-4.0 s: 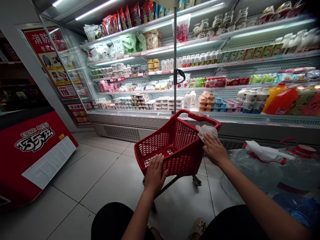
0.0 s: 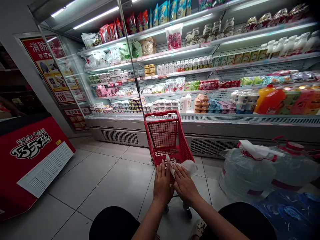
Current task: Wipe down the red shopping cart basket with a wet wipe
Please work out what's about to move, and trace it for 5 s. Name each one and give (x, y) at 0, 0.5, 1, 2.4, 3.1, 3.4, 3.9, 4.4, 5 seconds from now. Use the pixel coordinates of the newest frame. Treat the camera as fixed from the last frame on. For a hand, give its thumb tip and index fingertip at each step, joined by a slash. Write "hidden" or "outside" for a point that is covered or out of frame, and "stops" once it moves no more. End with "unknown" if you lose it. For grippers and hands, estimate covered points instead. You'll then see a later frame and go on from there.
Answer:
small red shopping cart: (168, 147) (165, 150) (164, 150) (171, 152) (173, 153) stops
white wet wipe: (183, 167) (188, 168) (189, 170) (187, 158) (199, 156) (170, 154) (199, 156) (181, 156) (187, 158)
left hand: (171, 179)/(169, 162) (169, 178)/(169, 159) (179, 176)/(177, 159) (164, 165)/(167, 150) (161, 164)/(167, 149) (161, 159)/(163, 145) (163, 165)/(165, 150) (165, 164)/(167, 150) (160, 165)/(162, 153)
right hand: (176, 181)/(169, 167) (184, 180)/(176, 168) (186, 184)/(180, 169) (177, 164)/(174, 151) (190, 161)/(186, 151) (165, 161)/(160, 150) (190, 162)/(187, 152) (173, 163)/(171, 152) (177, 163)/(174, 154)

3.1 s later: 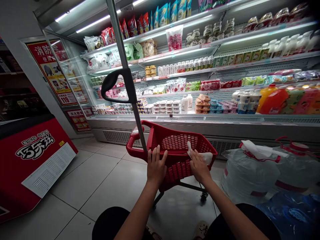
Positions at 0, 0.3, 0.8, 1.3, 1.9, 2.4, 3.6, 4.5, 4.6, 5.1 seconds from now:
small red shopping cart: (174, 153) (175, 153) (175, 153) (175, 153) (173, 154) (170, 154) (173, 152) (168, 151) (167, 151) (160, 150)
white wet wipe: (201, 157) (171, 154) (200, 156) (182, 156) (188, 159) (207, 158) (192, 158) (204, 159) (203, 161) (186, 167)
left hand: (162, 165)/(168, 150) (162, 160)/(164, 146) (164, 166)/(167, 150) (166, 164)/(168, 151) (161, 165)/(163, 154) (156, 163)/(159, 151) (160, 163)/(162, 150) (170, 164)/(170, 150) (167, 163)/(167, 149) (166, 162)/(162, 152)
right hand: (191, 161)/(187, 151) (166, 162)/(161, 150) (192, 162)/(188, 152) (174, 164)/(172, 153) (178, 163)/(175, 154) (199, 165)/(198, 154) (182, 161)/(179, 154) (198, 167)/(196, 160) (195, 169)/(191, 162) (181, 177)/(174, 167)

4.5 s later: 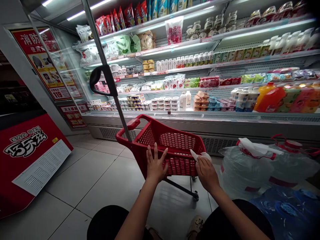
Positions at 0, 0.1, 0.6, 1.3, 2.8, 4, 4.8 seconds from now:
small red shopping cart: (166, 149) (165, 149) (158, 148) (156, 148) (160, 151) (158, 152) (156, 151)
white wet wipe: (202, 157) (201, 159) (184, 165) (191, 155) (175, 173) (175, 149) (171, 148)
left hand: (167, 162)/(168, 148) (165, 161)/(165, 147) (164, 160)/(160, 150) (170, 158)/(158, 147) (145, 164)/(146, 152) (171, 180)/(160, 158) (169, 182)/(160, 158)
right hand: (196, 165)/(194, 158) (193, 167)/(189, 160) (178, 175)/(172, 165) (192, 168)/(184, 158) (188, 187)/(170, 175) (181, 159)/(172, 149) (178, 158)/(168, 151)

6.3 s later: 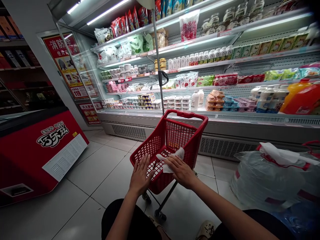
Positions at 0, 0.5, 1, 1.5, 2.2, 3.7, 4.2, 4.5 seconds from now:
small red shopping cart: (169, 151) (174, 149) (177, 149) (177, 150) (177, 150) (174, 150) (174, 148) (173, 148)
white wet wipe: (172, 159) (192, 145) (190, 148) (200, 142) (193, 145) (182, 151) (193, 140) (172, 158)
left hand: (155, 171)/(152, 157) (159, 170)/(161, 157) (172, 170)/(171, 156) (171, 169)/(170, 155) (170, 169)/(168, 155) (170, 170)/(170, 156) (160, 169)/(164, 159) (162, 170)/(166, 159)
right hand: (176, 172)/(164, 161) (193, 158)/(184, 147) (194, 160)/(184, 149) (201, 155)/(192, 144) (195, 157)/(185, 147) (186, 160)/(178, 149) (192, 150)/(187, 140) (176, 172)/(167, 160)

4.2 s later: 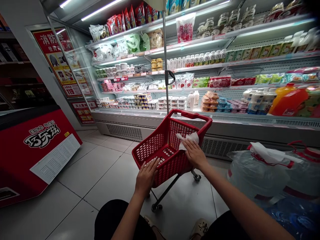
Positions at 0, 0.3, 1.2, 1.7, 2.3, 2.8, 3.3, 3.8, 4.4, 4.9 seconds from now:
small red shopping cart: (170, 148) (169, 148) (172, 146) (171, 146) (165, 150) (162, 152) (162, 154) (160, 155) (161, 155) (163, 155)
white wet wipe: (188, 140) (168, 158) (173, 162) (187, 141) (193, 140) (188, 142) (226, 127) (206, 132) (217, 130) (201, 145)
left hand: (155, 170)/(159, 159) (157, 170)/(162, 159) (163, 172)/(166, 159) (152, 171)/(157, 159) (158, 163)/(156, 150) (180, 158)/(178, 144) (183, 164)/(180, 147) (180, 167)/(179, 150) (182, 166)/(181, 149) (182, 166)/(186, 148)
right hand: (187, 150)/(182, 140) (171, 172)/(162, 160) (173, 178)/(163, 168) (187, 150)/(179, 143) (195, 149)/(186, 139) (191, 153)/(182, 144) (218, 137)/(213, 124) (208, 141)/(199, 133) (209, 138)/(206, 126) (191, 151)/(198, 141)

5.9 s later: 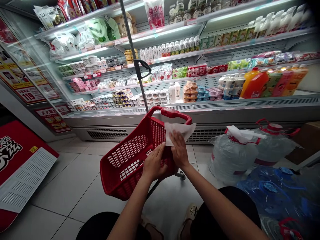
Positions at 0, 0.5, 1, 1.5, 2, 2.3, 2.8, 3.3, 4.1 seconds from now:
white wet wipe: (179, 133) (185, 127) (184, 125) (174, 136) (168, 143) (175, 136) (179, 133) (178, 135) (183, 136)
left hand: (163, 164)/(165, 144) (163, 165)/(165, 145) (161, 166)/(164, 146) (159, 166)/(160, 147) (149, 172)/(149, 154) (148, 172)/(149, 155) (151, 172)/(151, 154) stops
right hand: (175, 145)/(172, 132) (176, 139)/(172, 133) (182, 137)/(175, 128) (175, 144)/(167, 137) (166, 158)/(157, 149) (176, 148)/(167, 140) (174, 149)/(166, 138) (179, 145)/(170, 135) (177, 148)/(169, 139)

